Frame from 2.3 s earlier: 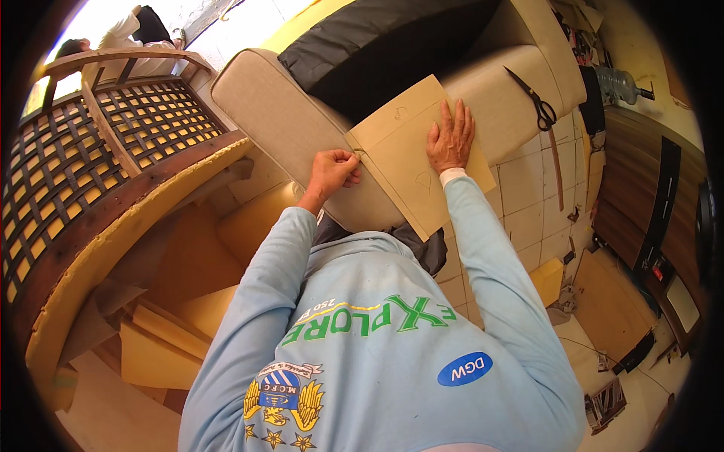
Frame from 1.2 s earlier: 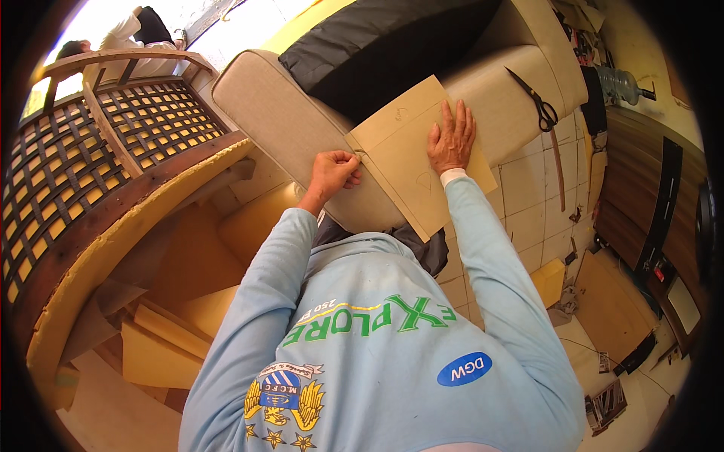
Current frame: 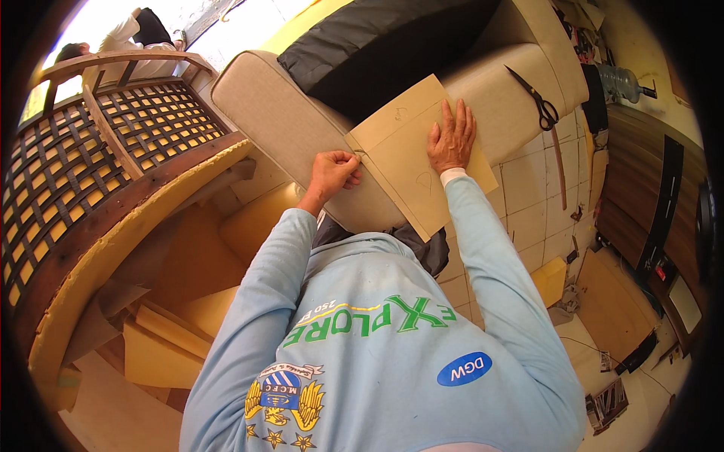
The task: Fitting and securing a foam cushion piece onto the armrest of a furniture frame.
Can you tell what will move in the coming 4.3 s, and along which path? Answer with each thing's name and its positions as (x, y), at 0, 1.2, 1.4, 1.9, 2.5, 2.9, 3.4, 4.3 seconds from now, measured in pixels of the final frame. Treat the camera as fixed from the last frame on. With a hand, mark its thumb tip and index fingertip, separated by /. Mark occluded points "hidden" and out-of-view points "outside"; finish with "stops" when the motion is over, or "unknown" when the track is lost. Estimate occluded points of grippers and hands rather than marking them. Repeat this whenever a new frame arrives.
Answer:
tan cardboard template sheet: hidden hidden hidden hidden (430, 149) (458, 133) stops
left hand: (359, 155)/(359, 162) (358, 155)/(359, 163) (358, 155)/(359, 163) (358, 155)/(359, 163) (360, 155)/(359, 163) (362, 154)/(360, 162) (361, 153)/(359, 160) (390, 190)/(391, 187)

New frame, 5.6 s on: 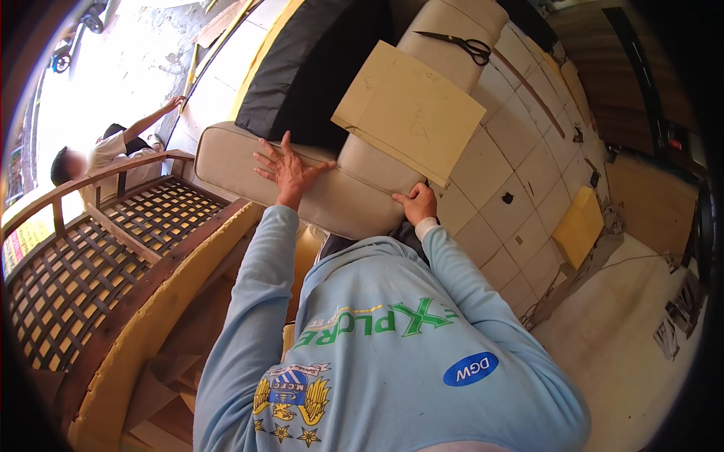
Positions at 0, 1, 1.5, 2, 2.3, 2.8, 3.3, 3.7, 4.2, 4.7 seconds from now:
left hand: (330, 163)/(286, 133) (335, 129)/(316, 122) (351, 175)/(359, 161) (372, 167)/(379, 172) stops
right hand: (394, 196)/(413, 198) (394, 198)/(413, 196) (395, 195)/(411, 195) (381, 171)/(378, 175) (381, 170)/(378, 175) (385, 163)/(380, 174) (404, 160)/(389, 173) (426, 158)/(411, 168) (398, 162)/(387, 175) (385, 162)/(375, 177)

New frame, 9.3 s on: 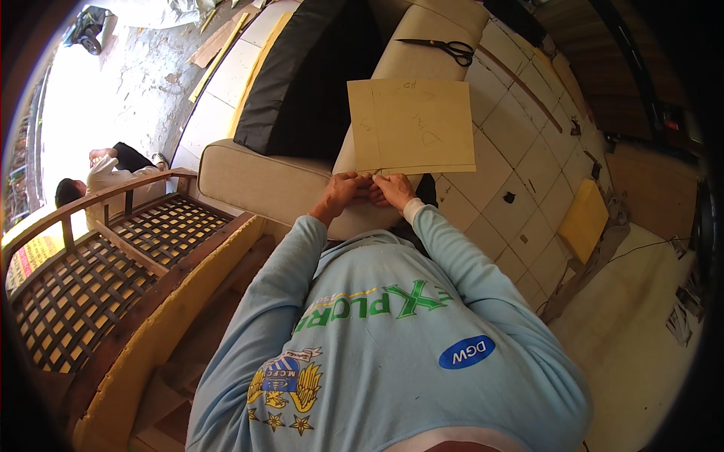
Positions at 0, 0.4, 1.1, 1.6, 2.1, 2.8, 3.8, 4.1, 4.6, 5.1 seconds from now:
tan cardboard template sheet: (412, 125) (411, 125) (412, 125) (413, 125) (411, 129) (384, 146) stops
left hand: (367, 173)/(370, 180) (367, 173)/(370, 179) (366, 172)/(370, 176) (367, 172)/(370, 176) (360, 169)/(364, 174) (311, 168)/(310, 177) (323, 170)/(318, 176) (324, 165)/(323, 171) (326, 160)/(326, 166) (325, 163)/(322, 172)
right hand: (374, 175)/(370, 188) (373, 175)/(370, 188) (528, 441)/(516, 426) (526, 425)/(520, 412) (571, 406)/(568, 394) (408, 178)/(424, 147) (367, 199)/(340, 179) stops

